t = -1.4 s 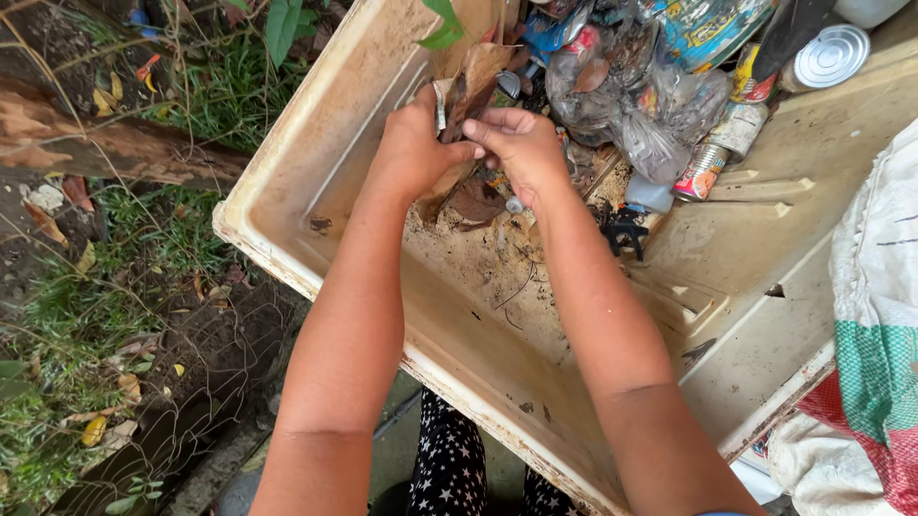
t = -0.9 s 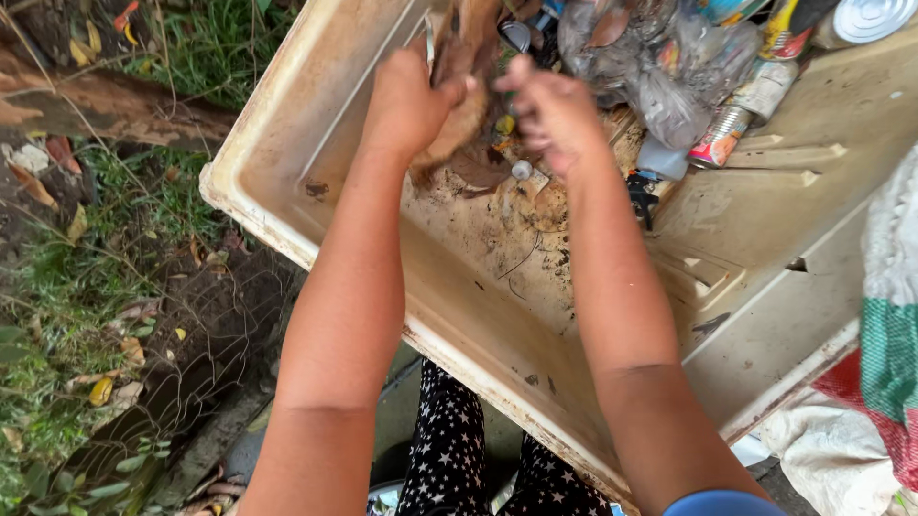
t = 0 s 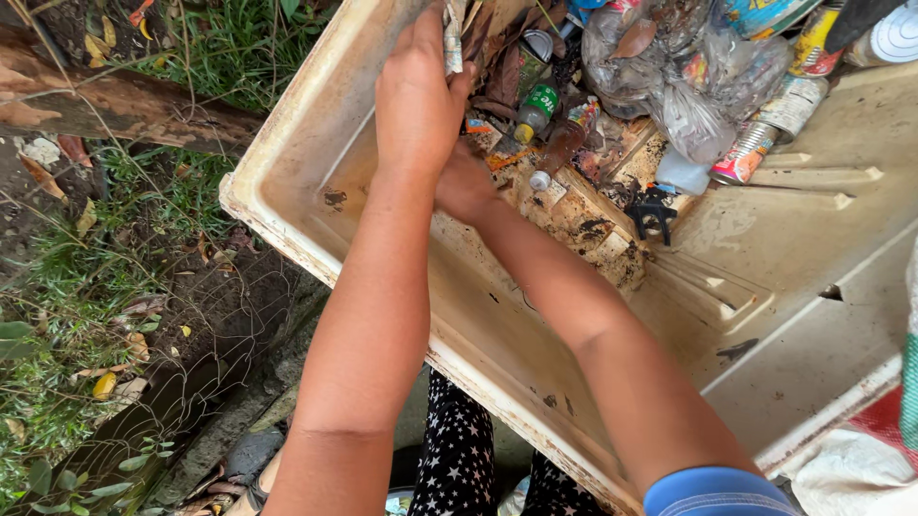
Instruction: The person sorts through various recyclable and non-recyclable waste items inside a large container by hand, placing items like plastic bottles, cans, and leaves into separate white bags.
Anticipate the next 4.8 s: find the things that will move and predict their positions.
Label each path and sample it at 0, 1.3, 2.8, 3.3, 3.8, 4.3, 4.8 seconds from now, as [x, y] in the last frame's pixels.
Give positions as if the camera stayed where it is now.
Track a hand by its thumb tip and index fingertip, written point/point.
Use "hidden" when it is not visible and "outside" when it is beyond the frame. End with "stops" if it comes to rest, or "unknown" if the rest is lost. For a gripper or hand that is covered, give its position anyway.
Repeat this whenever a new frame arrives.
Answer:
bunch of dry leaves with a paper scrap: [473, 32] [478, 37] [480, 30] [478, 31] [478, 31] [570, 35] outside
bunch of dark brown dry leaves: [476, 144] [490, 109] [460, 161] [467, 164] [566, 85] [701, 130] outside
left hand: [468, 70]/[437, 5] [458, 75]/[438, 12] [461, 75]/[437, 9] [458, 77]/[435, 13] [455, 67]/[439, 3] [565, 103]/[536, 40] outside
right hand: [419, 185]/[429, 150] [485, 121]/[504, 111] [448, 164]/[467, 151] [471, 166]/[489, 157] [557, 112]/[577, 109] [661, 153]/[680, 130] outside

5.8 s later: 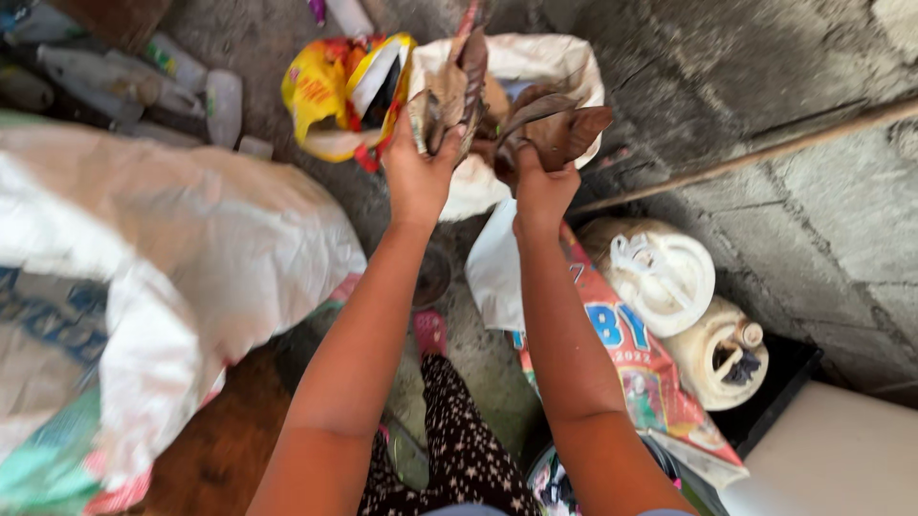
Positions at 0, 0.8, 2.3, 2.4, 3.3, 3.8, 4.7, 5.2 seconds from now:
bunch of dry leaves with a paper scrap: [450, 93] [470, 127] hidden hidden hidden hidden hidden hidden
bunch of dark brown dry leaves: [548, 132] [529, 117] hidden hidden hidden hidden hidden hidden
small white sack: [505, 122] [490, 119] [398, 144] stops
large white sack with green and red stripes: [151, 287] [151, 287] [94, 182] [91, 181] [65, 119] [55, 117] [77, 108] [63, 116]
left hand: [457, 132]/[424, 102] [427, 158]/[420, 149] [70, 348]/[38, 347] [61, 339]/[36, 333] outside outside outside outside
right hand: [526, 141]/[540, 126] [532, 152]/[544, 149] [43, 330]/[26, 266] [26, 303]/outside outside outside outside outside

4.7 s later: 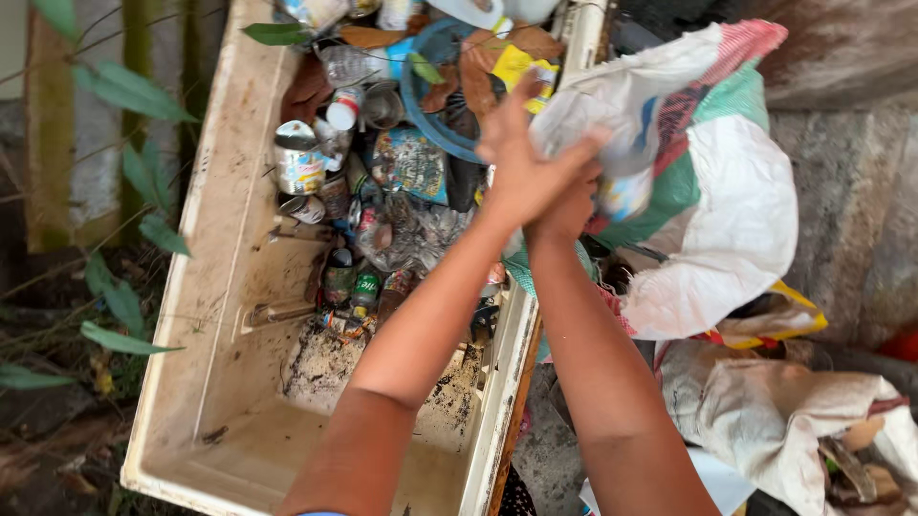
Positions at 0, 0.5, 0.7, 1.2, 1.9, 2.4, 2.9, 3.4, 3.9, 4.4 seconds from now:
large white sack with green and red stripes: [674, 179] [668, 180] [669, 179] [673, 172] [674, 166] [669, 175] [683, 171] [671, 164] [669, 161] [675, 168]
open tin can with white, blue and yellow label: [298, 161] [298, 161] [312, 154] [329, 155] [329, 155] [329, 155] [329, 155] [329, 155] [341, 161] [367, 161]
silver tin can: [303, 209] [303, 209] [312, 212] [337, 219] [373, 230] [347, 121] [614, 224] hidden hidden hidden
left hand: [592, 146]/[527, 79] [375, 171]/[331, 151] [330, 182]/[287, 154] [349, 211]/[304, 181] [388, 256]/[339, 230] [368, 163]/[296, 101] [536, 147]/[464, 112] [378, 181]/[335, 151] [360, 178]/[329, 151] [382, 182]/[334, 166]
right hand: [540, 171]/[583, 154] [542, 178]/[584, 157] [540, 175]/[585, 151] [544, 173]/[587, 149] [547, 174]/[591, 146] [542, 175]/[584, 146] [565, 153]/[597, 140] [553, 168]/[594, 142] stops

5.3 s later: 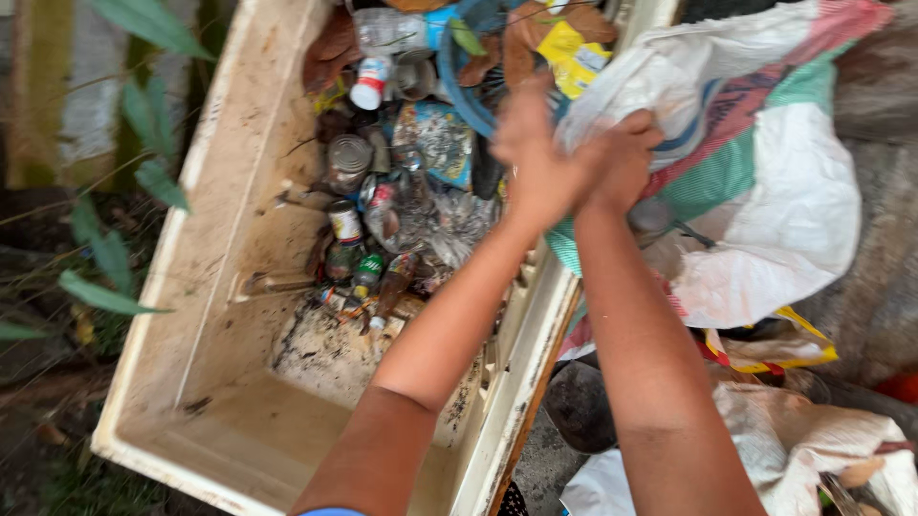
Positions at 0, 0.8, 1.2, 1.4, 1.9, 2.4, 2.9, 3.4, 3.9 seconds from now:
large white sack with green and red stripes: [732, 165] [703, 153] [713, 157] [705, 157] [709, 149] [719, 151] [751, 171] [715, 148] [717, 151]
rusty tin can: [349, 161] [346, 166] [349, 147] [345, 143] [344, 150] [359, 68] [793, 116] hidden hidden
left hand: [607, 144]/[549, 83] [346, 187]/[341, 178] [363, 181]/[345, 149] [366, 182]/[344, 136] [347, 170]/[340, 153] [350, 120]/[334, 121] [730, 154]/[718, 89] [415, 105]/[385, 103] [379, 86]/[357, 90]

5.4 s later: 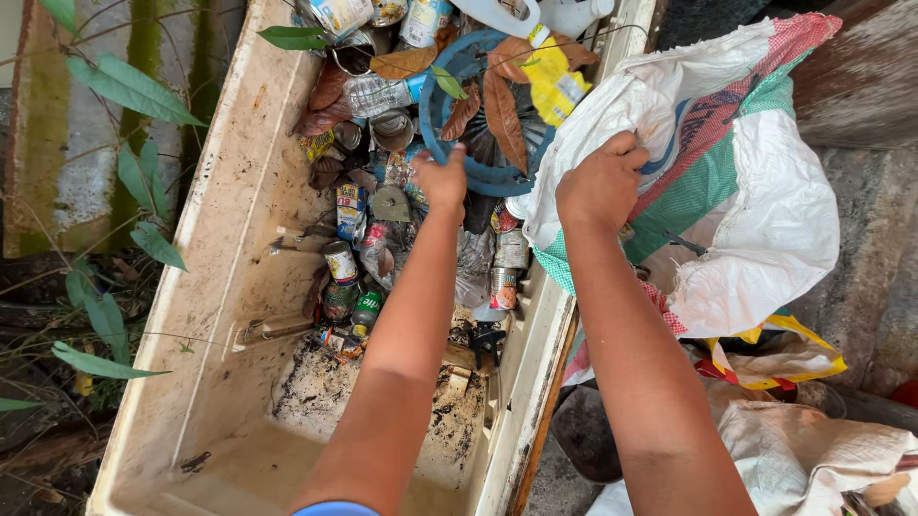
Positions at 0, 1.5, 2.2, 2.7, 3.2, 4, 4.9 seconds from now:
round blue plastic fan grille: [488, 115] [684, 34] hidden hidden hidden hidden hidden
bunch of large orange-brown leaves: [502, 112] [502, 112] [473, 125] [489, 111] [456, 105] [426, 132] [369, 207]
yellow wrapper: [555, 83] [555, 83] [555, 83] [555, 83] [470, 152] [451, 170] [397, 242]
left hand: [460, 148]/[430, 153] [572, 96]/[564, 64] [468, 188]/[443, 178] [494, 156]/[453, 132] [439, 150]/[429, 149] [437, 173]/[423, 174] [371, 250]/[358, 246]
right hand: [579, 173]/[628, 147] [586, 161]/[628, 143] [578, 167]/[627, 143] [581, 167]/[626, 143] [579, 166]/[627, 142] [576, 164]/[627, 137] [577, 159]/[627, 128]

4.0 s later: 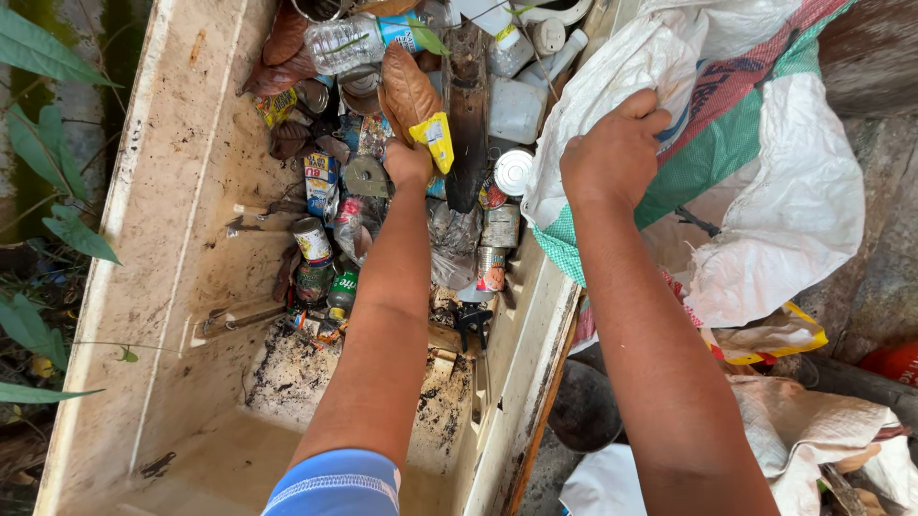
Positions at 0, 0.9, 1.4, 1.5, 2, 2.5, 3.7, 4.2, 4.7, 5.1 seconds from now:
large white sack with green and red stripes: [710, 158] [708, 151] [729, 154] [727, 155] [714, 132] [668, 148] [526, 208] stops
bunch of large orange-brown leaves: [406, 95] [339, 181] [355, 152] [362, 154] [342, 196] [262, 364] outside outside outside outside
yellow wrapper: [435, 139] [371, 221] [414, 186] [415, 192] [412, 186] [412, 186] [412, 186] [412, 186] hidden hidden
left hand: [419, 142]/[402, 142] [346, 227]/[332, 223] [387, 186]/[340, 173] [389, 191]/[347, 179] [372, 216]/[360, 207] [312, 350]/[307, 333] outside outside outside outside
right hand: [577, 139]/[638, 109] [578, 133]/[638, 99] [580, 134]/[641, 99] [579, 133]/[640, 97] [590, 113]/[649, 73] [527, 172]/[603, 119] outside outside outside outside

